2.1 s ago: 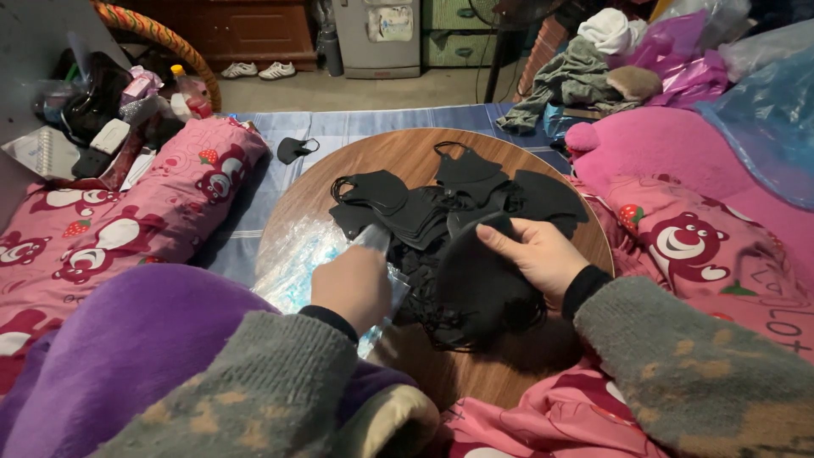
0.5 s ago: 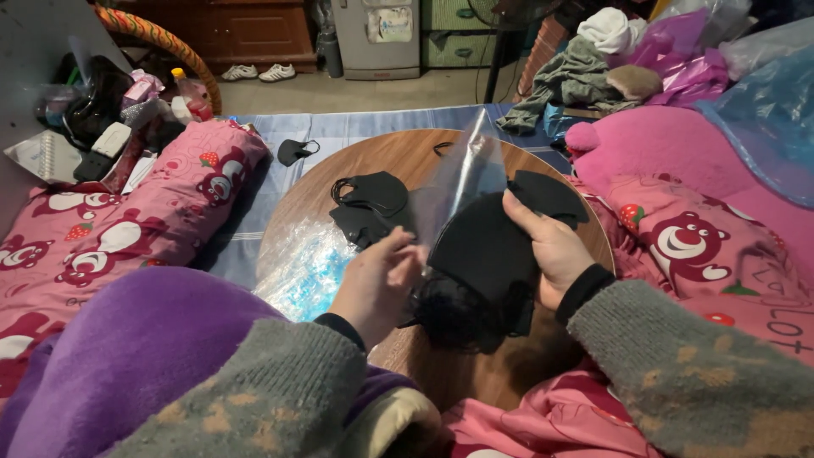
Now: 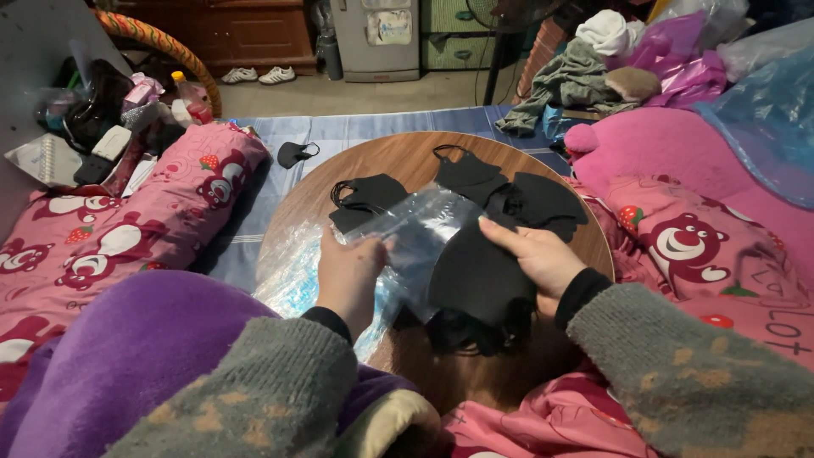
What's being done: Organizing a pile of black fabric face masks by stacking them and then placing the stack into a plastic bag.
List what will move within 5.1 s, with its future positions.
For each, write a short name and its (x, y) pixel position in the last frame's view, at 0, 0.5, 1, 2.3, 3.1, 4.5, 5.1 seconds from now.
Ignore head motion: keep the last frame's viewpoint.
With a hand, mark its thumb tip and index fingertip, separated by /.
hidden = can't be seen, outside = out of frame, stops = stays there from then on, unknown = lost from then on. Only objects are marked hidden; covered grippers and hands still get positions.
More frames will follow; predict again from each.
stack of black face masks: (481, 280) (484, 280) (493, 275) (508, 274) (475, 292) (491, 293) (496, 287)
clear plastic bag: (420, 242) (423, 242) (426, 241) (428, 214) (457, 220) (469, 232) (455, 224)
left hand: (380, 246)/(320, 235) (378, 225)/(377, 221) (377, 204)/(368, 206) (345, 191)/(369, 183) (421, 222)/(443, 215) (451, 243)/(467, 222) (464, 262)/(476, 234)
right hand: (476, 220)/(473, 236) (475, 223)/(473, 236) (485, 218)/(487, 234) (488, 228)/(496, 235) (446, 280)/(448, 262) (463, 230)/(465, 252) (486, 230)/(480, 236)

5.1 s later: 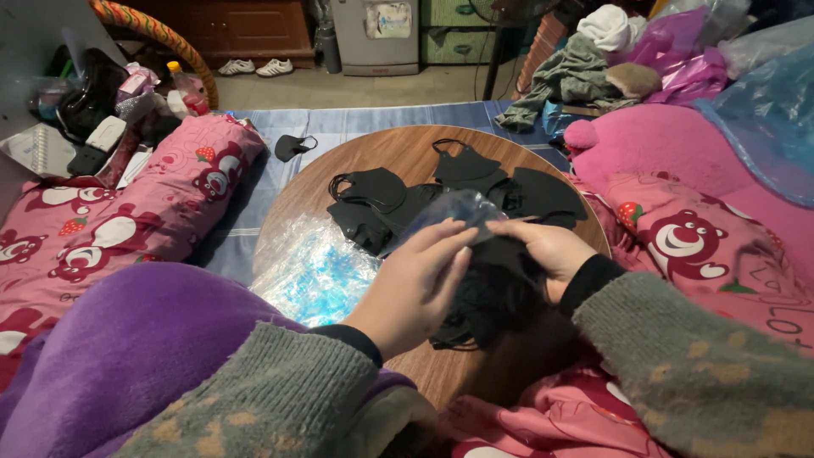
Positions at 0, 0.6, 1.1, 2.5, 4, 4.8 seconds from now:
stack of black face masks: (496, 282) (483, 274) (497, 288) (482, 271) (477, 241) (420, 231)
clear plastic bag: (455, 219) (462, 224) (434, 226) (469, 258) (480, 235) (418, 229)
left hand: (466, 257)/(478, 229) (450, 245)/(457, 221) (495, 274)/(506, 248) (434, 235)/(434, 251) (420, 208)/(438, 224) (405, 195)/(395, 215)
right hand: (487, 225)/(481, 231) (475, 225)/(464, 232) (467, 235)/(461, 235) (453, 262)/(452, 250) (510, 189)/(489, 196) (461, 225)/(463, 241)

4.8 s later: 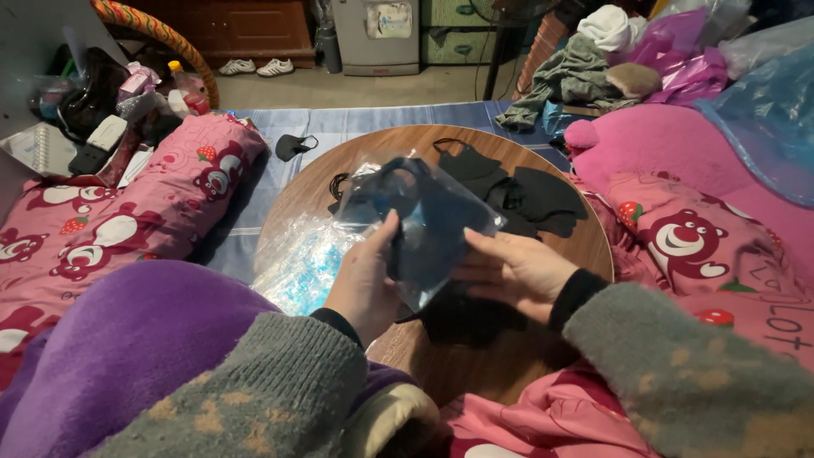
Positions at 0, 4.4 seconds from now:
left hand: (408, 195)/(397, 215) (450, 274)/(453, 296)
right hand: (462, 225)/(465, 242) (810, 250)/(806, 233)

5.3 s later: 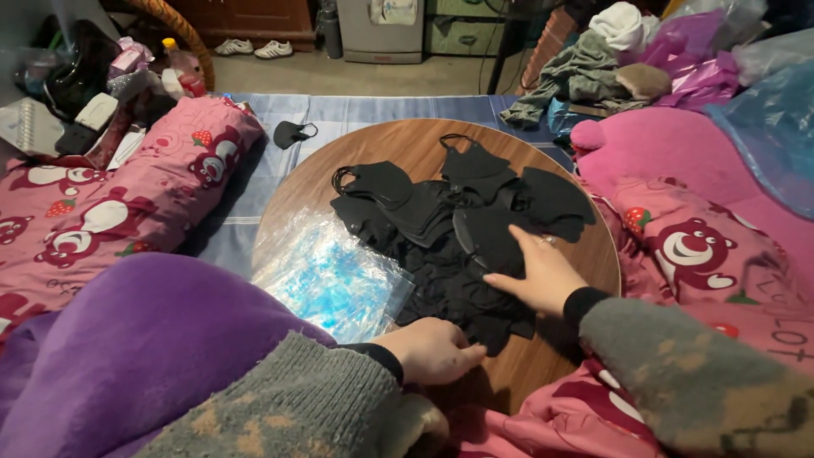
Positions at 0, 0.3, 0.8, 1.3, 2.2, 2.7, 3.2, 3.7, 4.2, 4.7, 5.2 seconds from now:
black fabric face mask: (490, 237) (491, 240) (501, 240) (484, 269) (437, 270) (435, 269) (431, 269) (429, 271) (433, 268) (439, 264) (457, 276)
black fabric face mask: hidden hidden hidden hidden (486, 241) (484, 243) (490, 257) (487, 259) (472, 268) (483, 270) (479, 274)
left hand: (488, 348)/(465, 371) (487, 350)/(467, 369) (448, 272)/(468, 313) (448, 227)/(484, 260) (420, 249)/(427, 266) (417, 253)/(424, 271) (413, 252)/(424, 270) (413, 251)/(416, 272) (422, 232)/(433, 258) (460, 245)/(466, 268) (454, 224)/(479, 263)
right hand: (489, 278)/(513, 227) (506, 269)/(504, 256) (544, 201)/(532, 197) (495, 249)/(495, 217) (486, 278)/(486, 265) (486, 280)/(487, 273) (509, 258)/(505, 236) (505, 302)/(491, 274) (478, 260)/(462, 247) (481, 243)/(487, 222) (477, 238)/(480, 226)

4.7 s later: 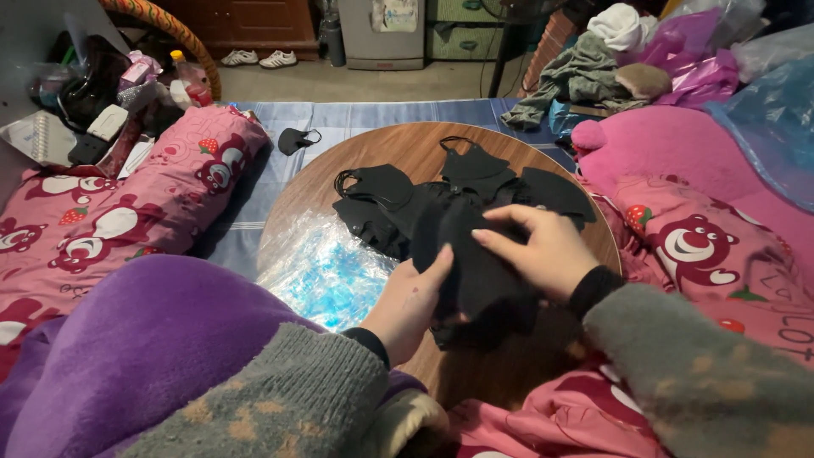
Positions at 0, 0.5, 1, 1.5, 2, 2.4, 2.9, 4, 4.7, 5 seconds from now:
black fabric face mask: (435, 254) (451, 264) (448, 263) (438, 253) (414, 253) (422, 257) (412, 253) (446, 261) stops
black fabric face mask: (481, 261) (477, 264) (473, 265) (451, 256) hidden hidden hidden hidden hidden hidden
black fabric face mask: hidden hidden hidden hidden (492, 253) (497, 257) (510, 218) (463, 255) (462, 260) (459, 263)
left hand: (456, 235)/(465, 260) (448, 213)/(477, 253) (469, 243)/(479, 266) (431, 229)/(424, 251) (393, 234)/(404, 249) (403, 238)/(409, 254) (398, 237)/(407, 252) (422, 215)/(465, 237) (465, 240)/(473, 256) (465, 239)/(473, 263)
right hand: (478, 234)/(485, 214) (475, 229)/(478, 218) (471, 234)/(479, 221) (487, 247)/(489, 219) (495, 275)/(509, 229) (505, 288)/(527, 260) (516, 195)/(523, 188) (472, 233)/(473, 206) (474, 233)/(469, 201) (470, 236)/(461, 213)

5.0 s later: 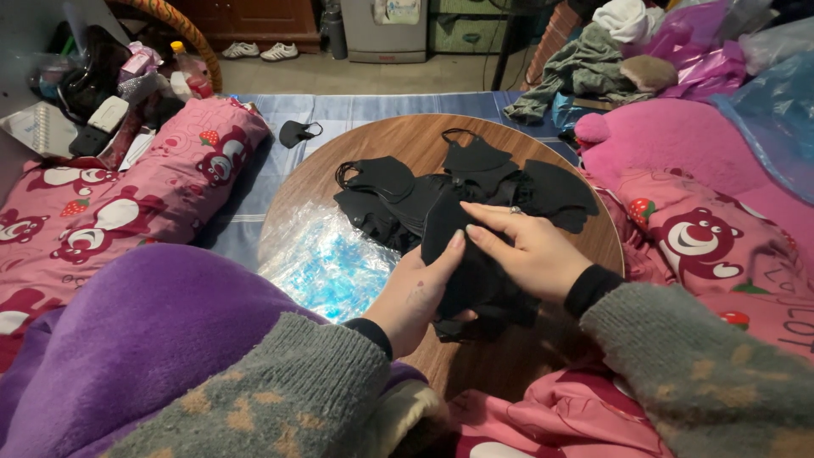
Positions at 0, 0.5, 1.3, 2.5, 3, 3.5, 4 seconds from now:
black fabric face mask: (453, 254) (459, 265) (430, 241) (432, 252) (438, 255) (440, 255) (457, 265)
black fabric face mask: hidden hidden (496, 247) (496, 252) (501, 245) (500, 235) (481, 260)
left hand: (466, 230)/(474, 254) (469, 248)/(467, 274) (409, 217)/(414, 233) (416, 227)/(430, 251) (418, 225)/(430, 249) (426, 217)/(434, 241) (448, 197)/(475, 240)
right hand: (471, 227)/(463, 205) (456, 237)/(444, 210) (506, 246)/(522, 224) (506, 264)/(530, 259) (525, 241)/(535, 230) (517, 193)/(514, 197) (473, 220)/(478, 208)

